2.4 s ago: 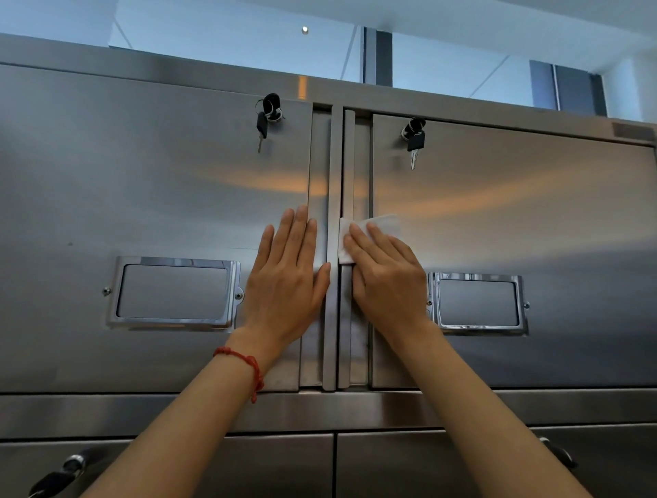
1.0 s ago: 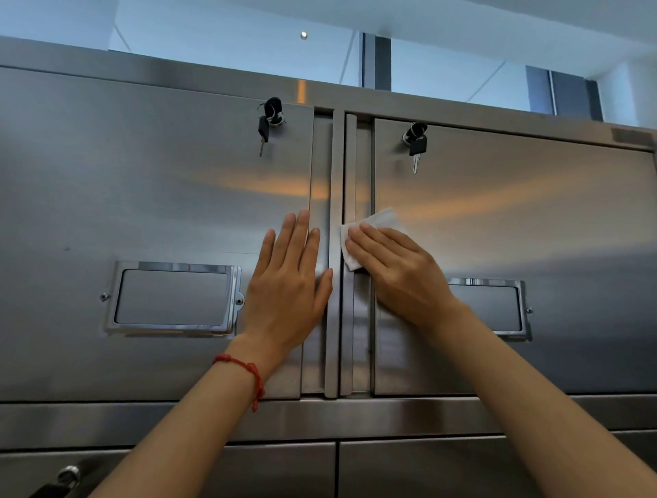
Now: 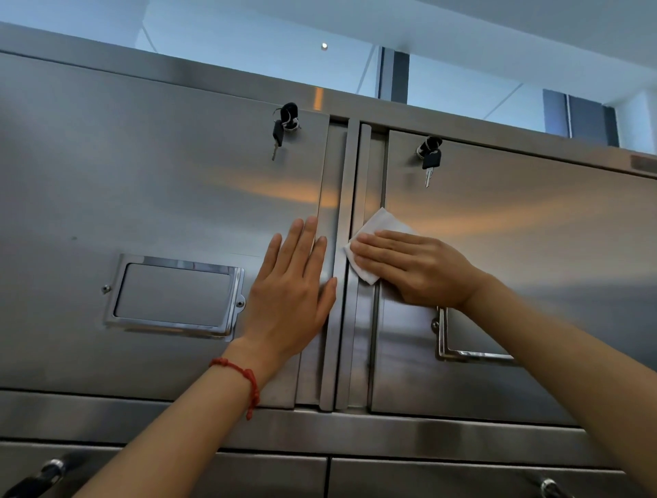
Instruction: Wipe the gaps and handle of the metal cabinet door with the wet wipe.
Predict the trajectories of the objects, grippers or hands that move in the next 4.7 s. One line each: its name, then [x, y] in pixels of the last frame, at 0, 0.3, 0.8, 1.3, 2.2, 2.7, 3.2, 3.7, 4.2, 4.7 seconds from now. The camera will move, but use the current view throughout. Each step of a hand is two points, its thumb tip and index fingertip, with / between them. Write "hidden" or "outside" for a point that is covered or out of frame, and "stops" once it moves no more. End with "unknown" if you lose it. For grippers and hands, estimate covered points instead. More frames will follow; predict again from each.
white wet wipe: [377, 240] [375, 234] [375, 247] [377, 246] [376, 235] [376, 235] [376, 232] [380, 205] stops
right hand: [369, 269]/[354, 246] [371, 260]/[354, 241] [369, 275]/[353, 255] [368, 273]/[354, 253] [374, 259]/[355, 239] [372, 260]/[355, 241] [373, 253]/[356, 235] [378, 225]/[357, 210] [377, 217]/[359, 202] [373, 220]/[359, 203]

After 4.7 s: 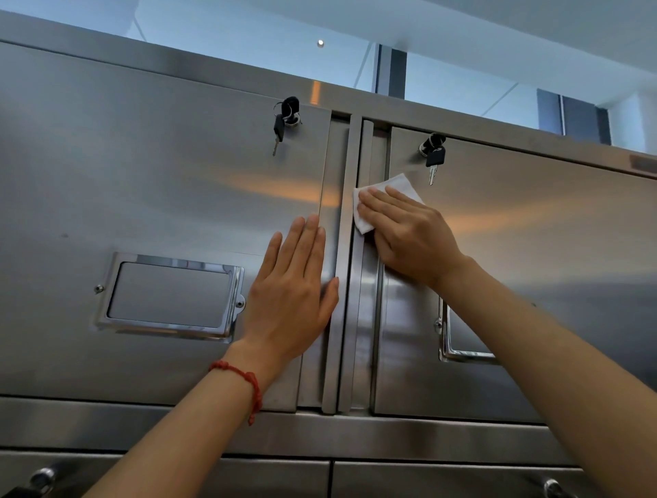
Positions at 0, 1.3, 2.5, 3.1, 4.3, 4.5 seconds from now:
white wet wipe: [384, 199] [384, 188] [385, 182] [385, 169] [389, 137] [388, 138]
right hand: [375, 218]/[361, 201] [375, 206]/[362, 189] [377, 202]/[362, 185] [378, 190]/[364, 173] [387, 169]/[370, 144] [386, 168]/[370, 146]

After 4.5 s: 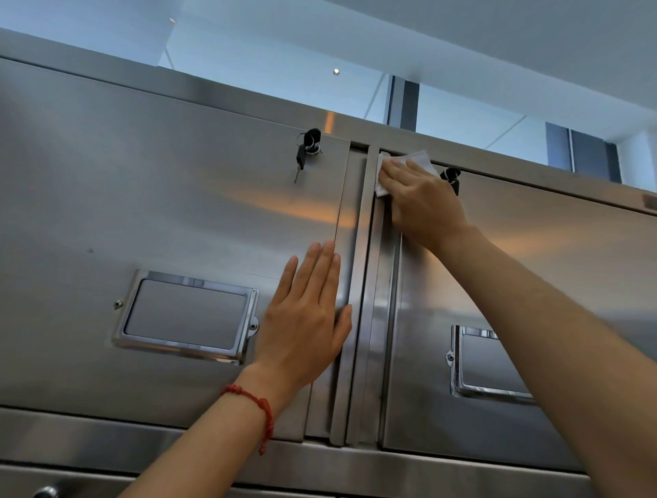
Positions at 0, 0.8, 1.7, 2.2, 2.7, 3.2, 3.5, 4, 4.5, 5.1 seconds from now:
white wet wipe: [403, 168] [399, 227] [394, 264] [392, 269] [391, 275] [388, 296] [389, 293] [389, 304] stops
right hand: [401, 197]/[386, 175] [391, 247]/[374, 228] [386, 285]/[371, 263] [384, 291]/[371, 269] [383, 295]/[372, 272] [378, 315]/[370, 292] [381, 314]/[370, 291] [382, 323]/[369, 300] [379, 330]/[369, 306] [377, 332]/[370, 307]

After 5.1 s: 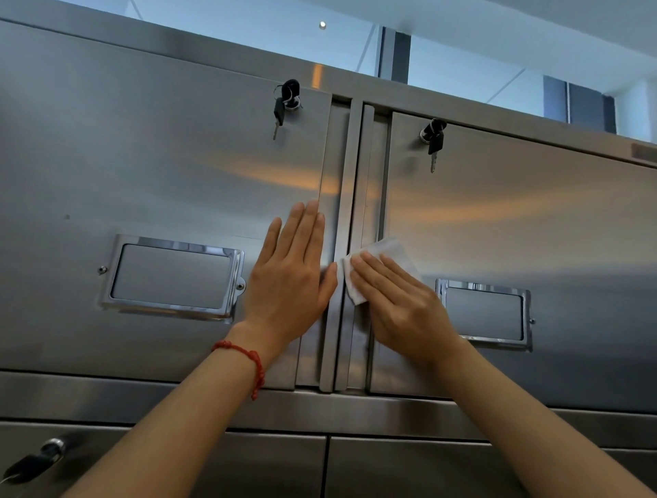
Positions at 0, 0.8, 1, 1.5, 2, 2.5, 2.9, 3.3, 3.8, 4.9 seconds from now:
white wet wipe: [376, 266] [376, 287] [375, 297] [376, 287] [375, 288] [374, 306] [373, 317] [371, 340] [376, 295] [373, 325]
right hand: [363, 289]/[356, 265] [356, 315]/[353, 286] [360, 322]/[353, 297] [363, 308]/[354, 285] [357, 315]/[354, 287] [355, 332]/[350, 306] [357, 339]/[348, 319] [358, 363]/[343, 340] [359, 320]/[354, 294] [360, 350]/[351, 328]

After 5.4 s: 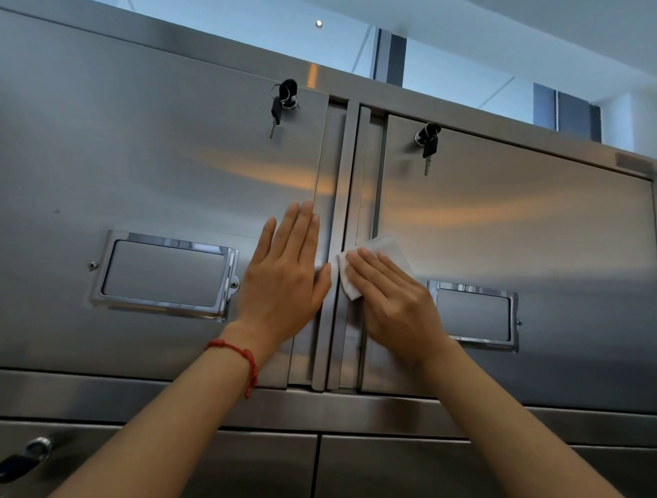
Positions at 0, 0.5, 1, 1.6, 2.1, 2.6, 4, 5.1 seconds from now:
white wet wipe: [371, 264] [369, 254] [349, 234] [347, 233] [347, 235] [347, 240] [356, 188] [355, 187]
left hand: [332, 252]/[311, 210] [328, 251]/[311, 213] [301, 244]/[283, 205] [299, 250]/[283, 205] [297, 250]/[283, 205] [299, 250]/[283, 206] [301, 244]/[284, 207] [301, 245]/[284, 208]
right hand: [359, 281]/[352, 260] [365, 270]/[358, 247] [346, 252]/[337, 230] [344, 249]/[335, 231] [347, 254]/[336, 233] [351, 259]/[337, 237] [356, 209]/[343, 183] [353, 204]/[342, 182]

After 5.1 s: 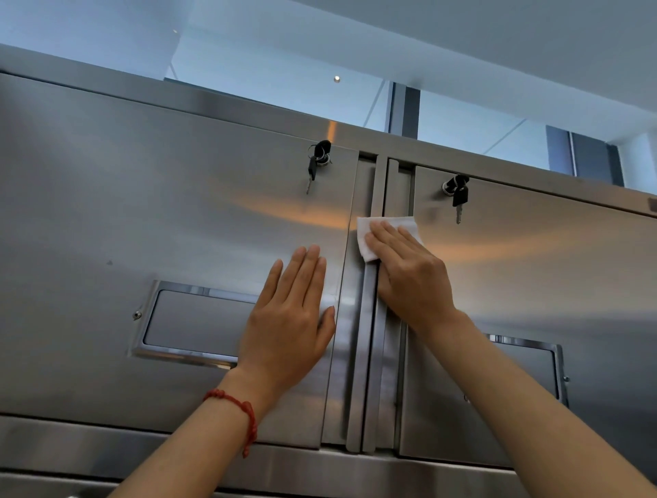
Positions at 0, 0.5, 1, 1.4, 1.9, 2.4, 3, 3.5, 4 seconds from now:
white wet wipe: [386, 235] [386, 227] [388, 215] [389, 209] [390, 200] [393, 191] [394, 178] [388, 216] [386, 227]
right hand: [384, 252]/[373, 230] [389, 243]/[373, 224] [389, 232]/[373, 215] [389, 226]/[373, 211] [390, 216]/[375, 202] [395, 215]/[378, 191] [392, 195]/[379, 180] [387, 237]/[370, 220] [385, 245]/[369, 229]

